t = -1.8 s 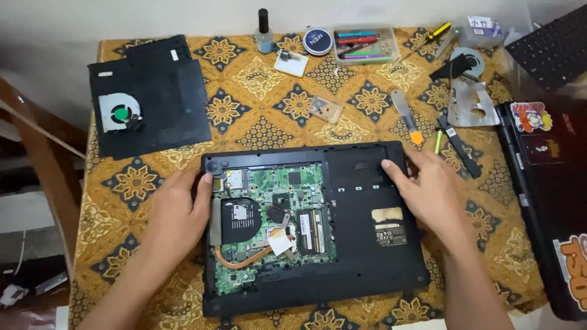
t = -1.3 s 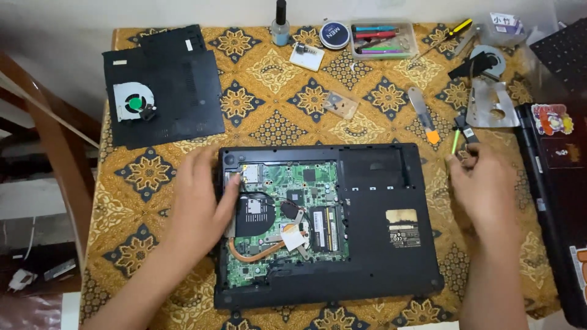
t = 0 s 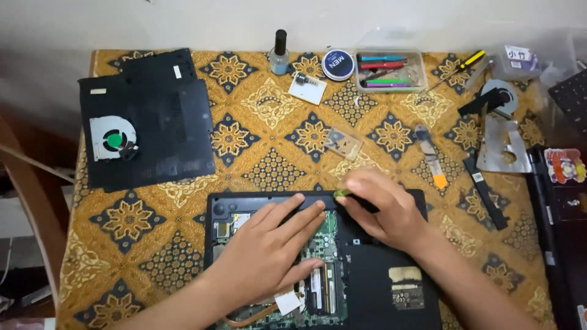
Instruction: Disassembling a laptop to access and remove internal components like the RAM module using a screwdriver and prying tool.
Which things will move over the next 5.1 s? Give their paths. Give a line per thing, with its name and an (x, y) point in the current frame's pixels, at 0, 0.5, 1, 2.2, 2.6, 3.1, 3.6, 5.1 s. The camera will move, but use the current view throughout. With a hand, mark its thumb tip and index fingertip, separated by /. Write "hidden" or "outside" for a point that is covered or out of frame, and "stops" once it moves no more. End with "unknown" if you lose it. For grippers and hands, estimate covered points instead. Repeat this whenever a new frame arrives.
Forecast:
green precision screwdriver: (342, 193) (341, 194) (337, 192) (341, 193) (339, 193) (339, 195) (338, 197) (272, 185)
left hand: (323, 266)/(325, 216) (324, 264)/(323, 217) (324, 264)/(320, 215) (264, 205)/(262, 196) (248, 182)/(253, 192) (248, 182)/(253, 194) (254, 203)/(261, 196) (234, 196)/(245, 194)
right hand: (342, 203)/(349, 184) (339, 203)/(347, 185) (342, 203)/(345, 185) (335, 198)/(336, 177) (331, 202)/(334, 178) (335, 200)/(334, 180) (335, 199)/(333, 181) (271, 194)/(265, 163)

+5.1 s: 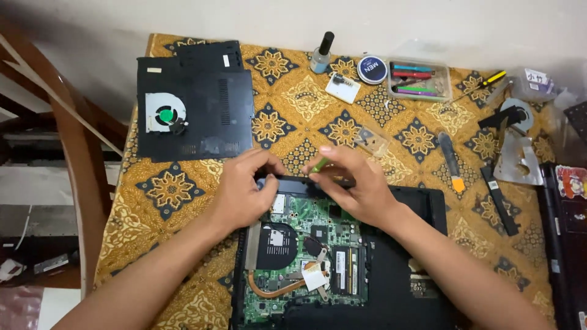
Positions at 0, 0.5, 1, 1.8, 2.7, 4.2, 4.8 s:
green precision screwdriver: (319, 165) (310, 177) (305, 178) (305, 176) (307, 174) (305, 174) (302, 175)
left hand: (273, 177)/(284, 176) (282, 186)/(289, 176) (286, 187)/(291, 177) (284, 194)/(288, 179) stops
right hand: (313, 176)/(317, 144) (309, 184)/(304, 162) (312, 186)/(305, 172) (308, 183)/(298, 166) (309, 184)/(299, 160) (309, 183)/(299, 164) (307, 184)/(299, 166)

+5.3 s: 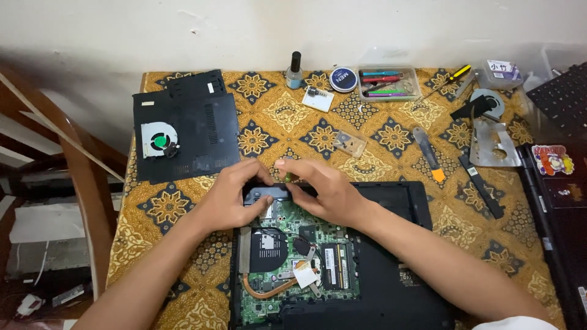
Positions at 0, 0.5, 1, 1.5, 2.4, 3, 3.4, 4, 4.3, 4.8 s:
green precision screwdriver: (287, 177) (285, 177) (297, 169) (241, 160) (233, 181) (233, 180) (232, 179) (236, 176) (235, 178) (234, 182)
left hand: (270, 199)/(269, 186) (268, 198)/(270, 185) (255, 207)/(253, 178) (239, 211)/(229, 201) (240, 211)/(235, 187) (240, 212)/(235, 188) (241, 210)/(237, 188) (238, 206)/(241, 185) stops
right hand: (288, 186)/(276, 162) (288, 188)/(277, 166) (296, 180)/(295, 150) (240, 177)/(233, 136) (235, 189)/(218, 173) (237, 187)/(220, 170) (234, 190)/(217, 168) (233, 183)/(222, 164) (236, 188)/(222, 166) (237, 189)/(222, 174)

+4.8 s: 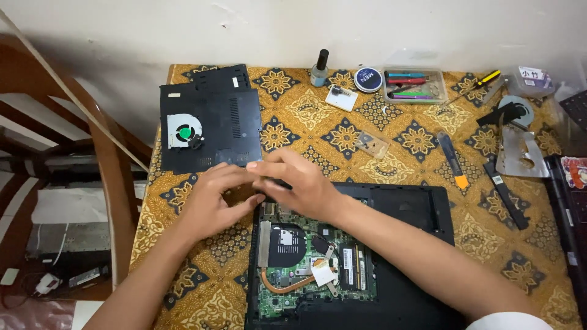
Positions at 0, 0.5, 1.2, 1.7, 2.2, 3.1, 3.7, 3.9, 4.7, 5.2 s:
green precision screwdriver: (260, 176) (263, 172) (264, 174) (262, 174) (261, 174) (255, 178) (256, 175) (260, 175) (259, 168) (263, 163)
left hand: (259, 196)/(265, 180) (260, 197)/(264, 180) (257, 197)/(263, 176) (259, 199)/(261, 185) (259, 202)/(258, 185) stops
right hand: (262, 182)/(250, 167) (261, 180)/(249, 160) (264, 182)/(254, 164) (262, 181)/(249, 158) (260, 188)/(250, 162) (257, 181)/(242, 169) (261, 183)/(246, 168) (260, 188)/(251, 163) (262, 179)/(250, 153) (266, 173)/(255, 145)

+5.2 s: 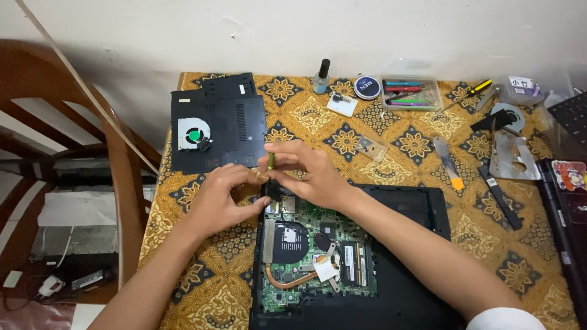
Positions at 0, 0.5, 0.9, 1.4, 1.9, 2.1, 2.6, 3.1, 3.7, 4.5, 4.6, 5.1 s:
green precision screwdriver: (271, 161) (271, 164) (269, 170) hidden hidden hidden hidden hidden (276, 169) (276, 169) (279, 166) (324, 161)
left hand: (268, 200)/(262, 187) (267, 199)/(263, 186) (264, 200)/(262, 186) (265, 198)/(261, 186) (268, 198)/(265, 187) (268, 196)/(262, 188) (267, 198)/(262, 186) (265, 197)/(260, 186) (265, 199)/(262, 185) (266, 199)/(264, 183) (266, 200)/(265, 181) (273, 207)/(271, 178)
right hand: (272, 172)/(264, 145) (272, 174)/(265, 145) (266, 178)/(260, 158) (263, 163)/(275, 165) (259, 165)/(273, 177) (265, 171)/(275, 178) (263, 181)/(277, 179) (283, 170)/(278, 178) (283, 173)/(276, 169) (281, 174)/(274, 170) (282, 172)/(276, 168) (317, 166)/(314, 165)

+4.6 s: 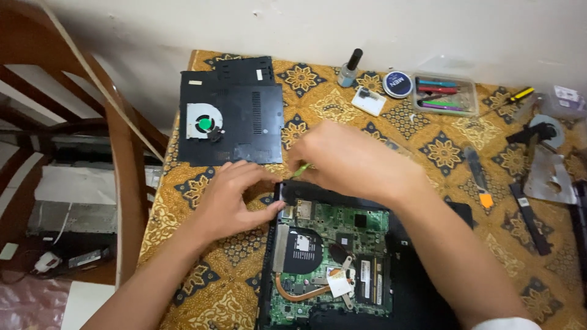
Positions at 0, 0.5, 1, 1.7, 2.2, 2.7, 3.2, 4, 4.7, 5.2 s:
black laptop with exposed motherboard: (371, 274) (371, 274) (373, 270) (389, 284) (396, 288) (390, 289) (386, 289) stops
green precision screwdriver: (300, 171) (348, 167) (332, 182) (350, 202) (367, 214) (343, 215) (313, 211) (308, 210) (349, 194) (392, 194)
left hand: (282, 205)/(281, 183) (287, 212)/(287, 178) (278, 221)/(279, 204) (286, 246)/(289, 219) (293, 245)/(291, 220) (294, 232)/(293, 211) (291, 235)/(292, 209) (295, 242)/(293, 212) (294, 251)/(289, 207) (297, 248)/(289, 207)
right hand: (303, 178)/(297, 172) (340, 172)/(336, 170) (328, 189)/(326, 183) (352, 215)/(349, 200) (372, 222)/(369, 211) (331, 222)/(329, 214) (298, 216)/(302, 210) (293, 214)/(296, 212) (339, 197)/(335, 200) (390, 193)/(383, 199)

